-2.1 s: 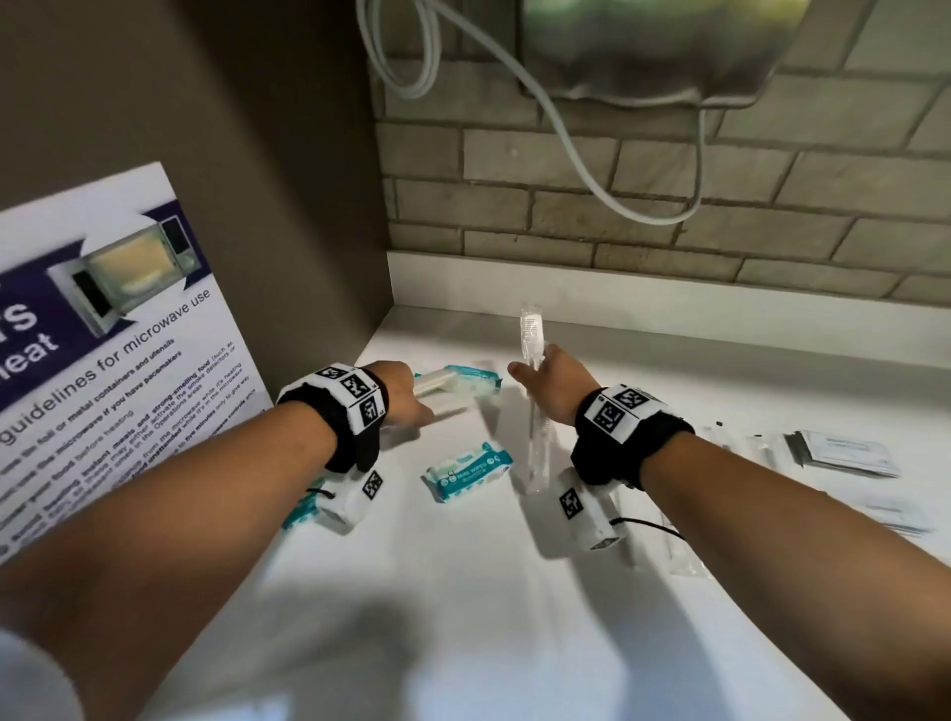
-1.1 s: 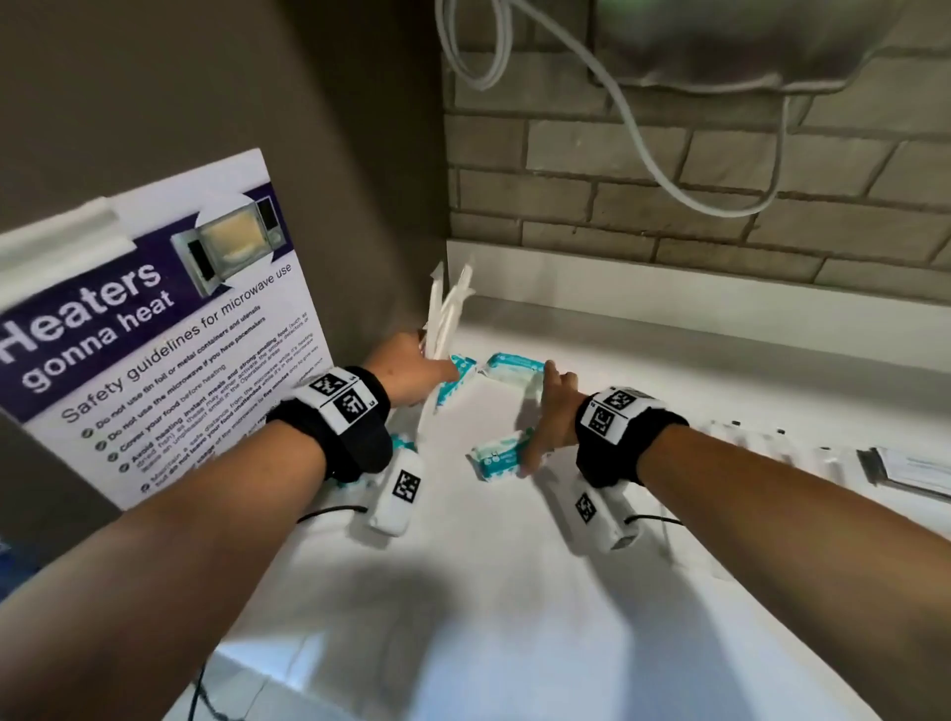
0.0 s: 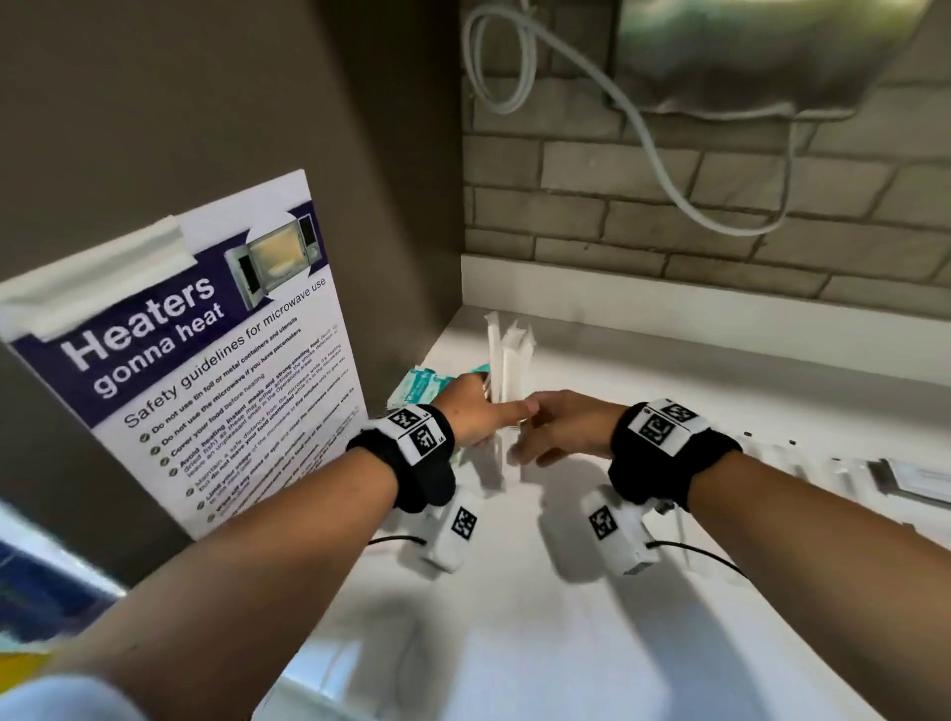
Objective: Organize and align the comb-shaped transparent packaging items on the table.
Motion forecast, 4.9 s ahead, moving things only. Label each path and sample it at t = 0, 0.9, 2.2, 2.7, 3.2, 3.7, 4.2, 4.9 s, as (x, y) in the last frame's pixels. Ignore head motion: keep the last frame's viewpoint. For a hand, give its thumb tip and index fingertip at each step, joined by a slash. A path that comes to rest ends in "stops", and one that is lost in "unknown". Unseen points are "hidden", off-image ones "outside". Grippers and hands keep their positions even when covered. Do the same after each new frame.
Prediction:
comb in clear wrapper: (495, 379) (562, 440) (528, 412) (547, 435) (548, 424) (536, 456) (564, 472) (534, 449)
comb in clear wrapper: (511, 379) (645, 467) (557, 466) (557, 466) (577, 416) (576, 457) (600, 471) (600, 471)
comb in clear wrapper: (523, 379) (641, 470) (613, 472) stops
left hand: (539, 401)/(517, 404) (595, 469)/(580, 478) (525, 402)/(529, 427) (551, 434)/(553, 418) (547, 405)/(545, 390) (537, 440)/(528, 423) (598, 475)/(601, 447) (656, 537)/(640, 520)
right hand: (517, 459)/(509, 436) (625, 498)/(645, 456) (554, 482)/(572, 452) (579, 507)/(583, 490) (570, 441)/(587, 437) (550, 485)/(567, 476) (614, 504)/(615, 480) (669, 547)/(661, 502)

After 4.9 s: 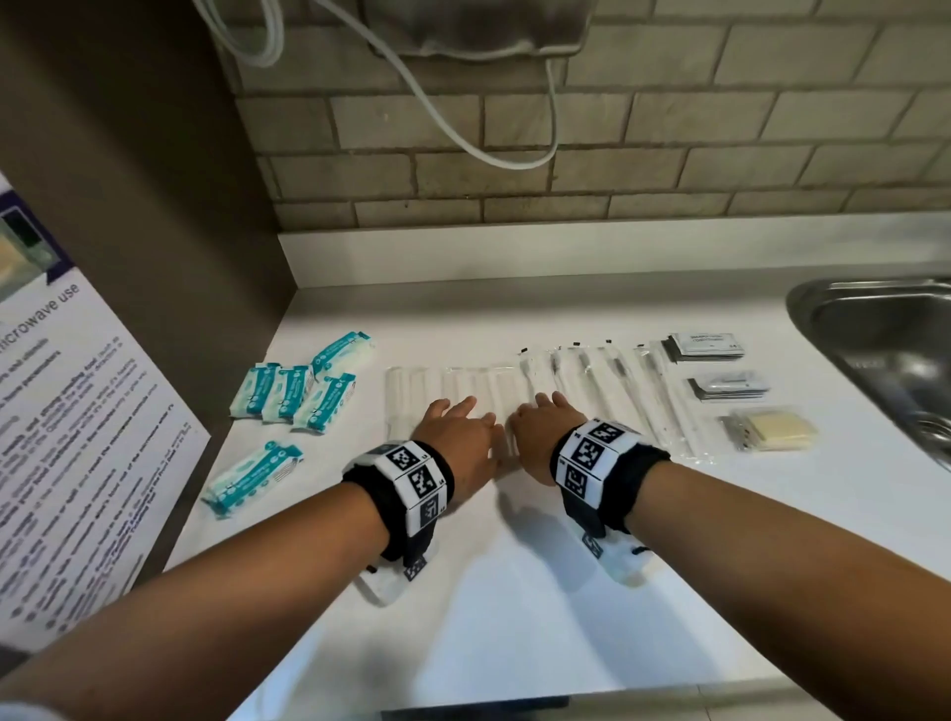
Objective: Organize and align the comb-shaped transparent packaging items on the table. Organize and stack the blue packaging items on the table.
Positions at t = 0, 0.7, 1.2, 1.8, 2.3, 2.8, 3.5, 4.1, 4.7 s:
left hand: (515, 450)/(503, 441) (519, 456)/(498, 443) (473, 432)/(469, 396) (466, 436)/(458, 410) (465, 435)/(453, 414) (437, 416)/(434, 397) (404, 438)/(395, 417) (404, 436)/(394, 424) (343, 395)/(314, 382)
right hand: (528, 455)/(518, 421) (519, 443)/(518, 428) (500, 445)/(496, 410) (496, 446)/(493, 422) (499, 443)/(496, 417) (469, 438)/(469, 417) (426, 447)/(432, 423) (422, 443)/(434, 427) (389, 377)/(394, 357)

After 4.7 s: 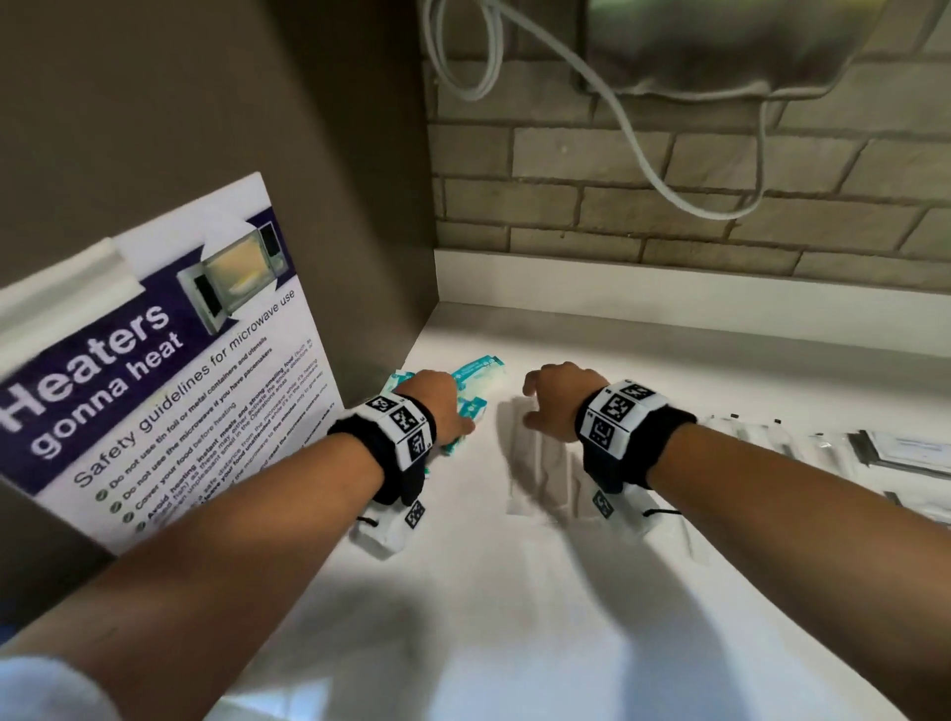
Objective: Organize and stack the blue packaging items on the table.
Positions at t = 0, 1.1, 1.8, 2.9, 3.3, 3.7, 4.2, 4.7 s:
teal and white packet: (465, 415) (485, 410) (487, 401) hidden hidden hidden hidden (479, 396)
teal and white packet: (395, 384) (395, 384) (395, 384) (391, 415) (392, 423) (390, 425) (435, 421) (464, 468)
teal and white packet: hidden hidden hidden (411, 416) (412, 419) (407, 418) (435, 396) (454, 439)
teal and white packet: hidden hidden hidden (399, 473) (386, 458) (397, 459) (434, 499) (441, 525)
left hand: (477, 422)/(449, 402) (466, 407)/(499, 389) (472, 397)/(489, 383) (390, 505)/(376, 446) (386, 489)/(360, 443) (387, 488)/(371, 439) (415, 518)/(430, 474) (406, 533)/(434, 498)
right hand: (526, 414)/(531, 392) (486, 359)/(466, 362) (499, 368)/(473, 352) (423, 427)/(381, 401) (427, 429)/(381, 405) (430, 448)/(373, 412) (451, 443)/(441, 398) (436, 500)/(454, 436)

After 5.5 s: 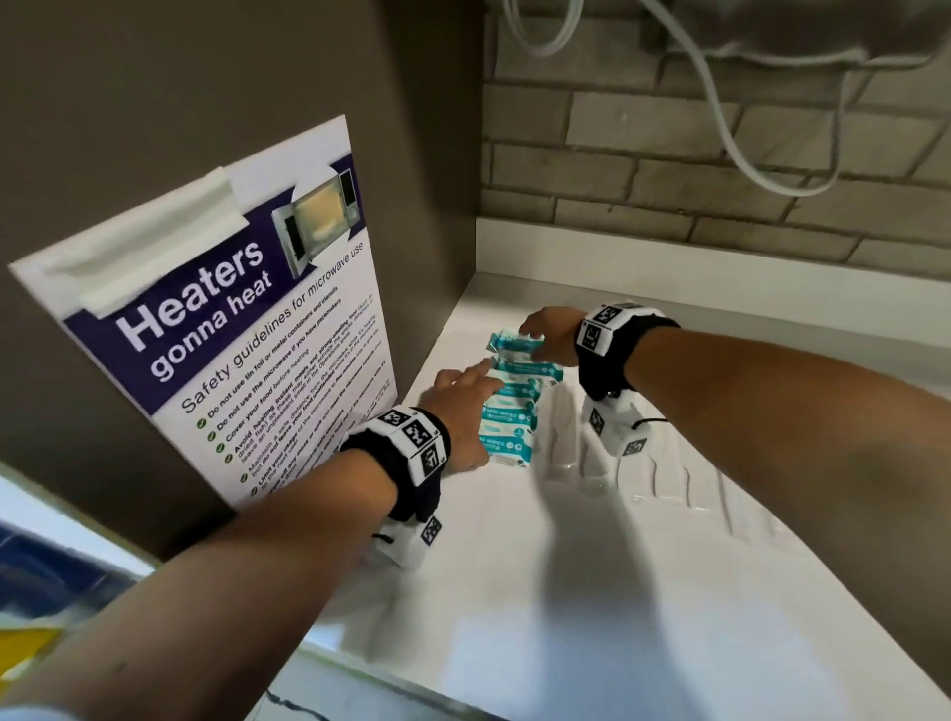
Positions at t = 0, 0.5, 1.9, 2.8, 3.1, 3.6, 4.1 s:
teal and white packet: (526, 370) (526, 370) (526, 370) (526, 370) (504, 363) stops
left hand: (474, 453)/(498, 383) (491, 449)/(509, 378) (528, 387)/(518, 356) (521, 397)/(509, 353) (514, 430)/(506, 391) (507, 438)/(499, 397) (508, 437)/(503, 397)
right hand: (534, 357)/(526, 331) (526, 354)/(520, 327) (531, 337)/(502, 330) (514, 355)/(499, 333) (512, 374)/(490, 364) (504, 393)/(490, 382) (501, 395)/(497, 393)

